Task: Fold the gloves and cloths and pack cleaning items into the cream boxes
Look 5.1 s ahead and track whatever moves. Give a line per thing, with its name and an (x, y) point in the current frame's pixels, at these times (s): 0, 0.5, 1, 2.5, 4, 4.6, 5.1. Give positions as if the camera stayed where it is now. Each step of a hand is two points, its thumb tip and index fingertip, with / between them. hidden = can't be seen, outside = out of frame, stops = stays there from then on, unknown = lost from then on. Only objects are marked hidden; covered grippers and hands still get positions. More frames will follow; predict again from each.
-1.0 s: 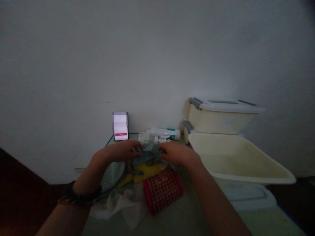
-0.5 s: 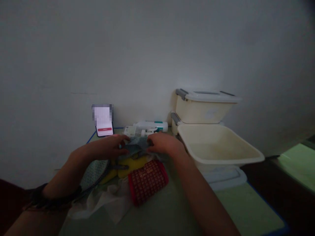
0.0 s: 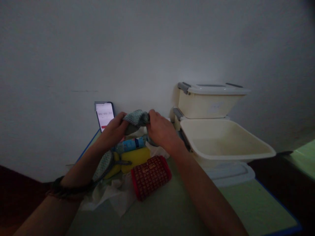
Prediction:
green patterned cloth: (137, 121) (134, 125) (125, 134) (137, 145) (144, 135) (149, 138) (154, 133)
green patterned cloth with gray trim: (103, 166) (103, 166) (103, 166) (103, 166) (103, 166) (103, 166) (94, 169)
left hand: (131, 121)/(131, 124) (127, 114)/(123, 112) (126, 116)/(122, 114) (128, 144)/(131, 136) (124, 131)/(125, 126) (121, 152)/(126, 143) (113, 154)/(115, 147)
right hand: (152, 124)/(149, 119) (150, 120)/(147, 115) (141, 133)/(141, 132) (141, 137)/(139, 134) (148, 116)/(144, 112) (155, 118)/(149, 120) (139, 165)/(138, 154)

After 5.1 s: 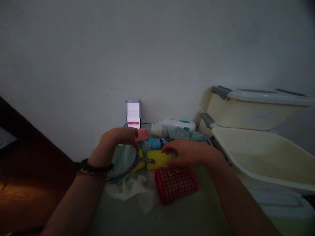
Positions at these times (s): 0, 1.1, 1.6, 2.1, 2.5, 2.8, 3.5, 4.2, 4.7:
green patterned cloth with gray trim: (124, 160) (150, 120) (149, 141) (154, 142) (148, 144) stops
red roll of trash bags: (177, 184) (177, 184) (177, 184) (177, 194) (175, 165) (163, 130) (163, 121) (157, 122) (157, 123)
left hand: (140, 149)/(140, 143) (147, 109)/(145, 97) (136, 134)/(145, 129) (142, 141)/(152, 138) (159, 136)/(160, 134) (156, 141)/(171, 134) (163, 144)/(163, 104) (157, 132)/(157, 104) (155, 111)/(164, 120)
right hand: (167, 165)/(163, 154) (169, 169)/(167, 158) (170, 187)/(165, 172) (164, 217)/(157, 183) (169, 172)/(160, 150) (171, 116)/(173, 110) (159, 145)/(173, 97) (166, 133)/(165, 106) (160, 147)/(163, 102)

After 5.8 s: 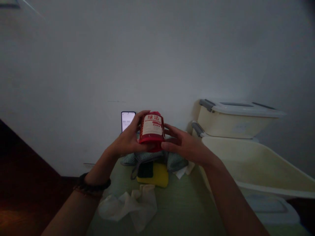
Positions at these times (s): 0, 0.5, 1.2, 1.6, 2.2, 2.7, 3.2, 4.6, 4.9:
red roll of trash bags: (152, 130) (153, 130) (153, 129) (156, 127) (159, 137) (146, 127) (148, 128) (165, 133) (167, 139)
open cream plastic box: (251, 168) (251, 168) (251, 168) (251, 168) (251, 168) (251, 168) (251, 168) (223, 179) (229, 176)
left hand: (154, 149)/(152, 114) (154, 150)/(152, 113) (156, 141)/(155, 112) (155, 142)/(147, 106) (158, 140)/(162, 138) (146, 131)/(143, 116) (150, 138)/(142, 114) (167, 150)/(160, 108) (171, 157)/(166, 115)
right hand: (161, 145)/(156, 124) (164, 138)/(158, 133) (162, 137)/(161, 142) (157, 138)/(158, 128) (157, 153)/(161, 124) (151, 133)/(153, 119) (154, 141)/(158, 123) (186, 206)/(172, 173) outside/(187, 176)

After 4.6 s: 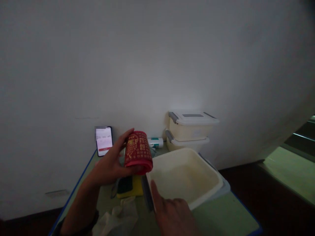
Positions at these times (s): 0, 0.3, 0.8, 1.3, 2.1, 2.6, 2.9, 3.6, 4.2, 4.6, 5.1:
red roll of trash bags: (138, 152) (141, 157) (165, 164) (172, 178) (164, 184) (164, 184) (164, 184) (164, 184) (185, 172) (176, 175) (187, 170)
open cream plastic box: (183, 179) (183, 178) (183, 178) (182, 180) (181, 182) (182, 183) (203, 169) (203, 171) (203, 172) (194, 180) (200, 172)
left hand: (140, 168)/(133, 130) (144, 173)/(139, 135) (172, 186)/(162, 141) unknown
right hand: (161, 208)/(149, 183) (169, 230)/(161, 182) (174, 165)/(166, 154) (171, 177)/(166, 175) (174, 171)/(174, 166) (208, 162)/(202, 149) (224, 149)/(215, 149) (212, 160)/(210, 154) (187, 180)/(182, 170) (186, 181)/(182, 167) (213, 170)/(211, 174)

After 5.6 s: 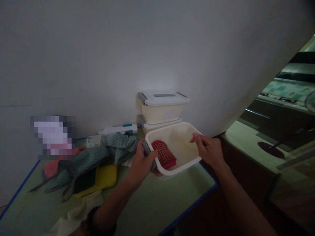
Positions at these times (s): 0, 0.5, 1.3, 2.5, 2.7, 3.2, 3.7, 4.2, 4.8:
white latex glove: (79, 213) (79, 213) (79, 213) (79, 166) (83, 149) (86, 150) (74, 147) (71, 156) (95, 154)
left hand: (157, 150)/(149, 140) (140, 152)/(139, 145) (71, 168)/(79, 155) (78, 152)/(84, 154) (81, 153)/(87, 155) (86, 163)/(89, 162) (85, 159)/(90, 151) (83, 184)/(93, 154) (88, 160)/(91, 151)
right hand: (192, 136)/(188, 144) (156, 148)/(153, 152) (85, 189)/(85, 157) (104, 153)/(97, 152) (106, 144)/(104, 141) (107, 141)/(104, 143) (102, 135)/(100, 133) (98, 140)/(96, 140) (107, 156)/(107, 154)

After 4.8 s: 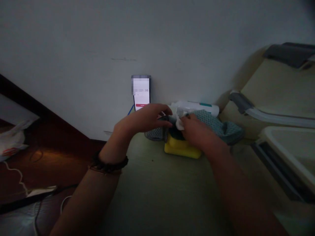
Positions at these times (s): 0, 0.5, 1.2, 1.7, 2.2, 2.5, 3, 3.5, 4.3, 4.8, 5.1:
white latex glove: (181, 121) (182, 119) (182, 113) (202, 123) (194, 126) (185, 115) (180, 108) (201, 76) (201, 103) (189, 111) (187, 105)
left hand: (171, 125)/(171, 117) (165, 110)/(165, 107) (169, 122)/(172, 103) (181, 122)/(179, 107) (178, 113)/(177, 116) (167, 110)/(170, 112) (171, 102)/(176, 105) (194, 105)/(188, 92) (205, 82)/(203, 87) (198, 87)/(202, 87) (174, 80)/(174, 90)
right hand: (184, 129)/(180, 127) (185, 127)/(180, 124) (187, 120)/(186, 119) (195, 108)/(194, 110) (189, 106)/(190, 103) (196, 118)/(198, 120) (200, 98)/(203, 93) (277, 41)/(264, 42) (232, 61)/(213, 61) (208, 79)/(205, 77) (230, 67)/(222, 73)

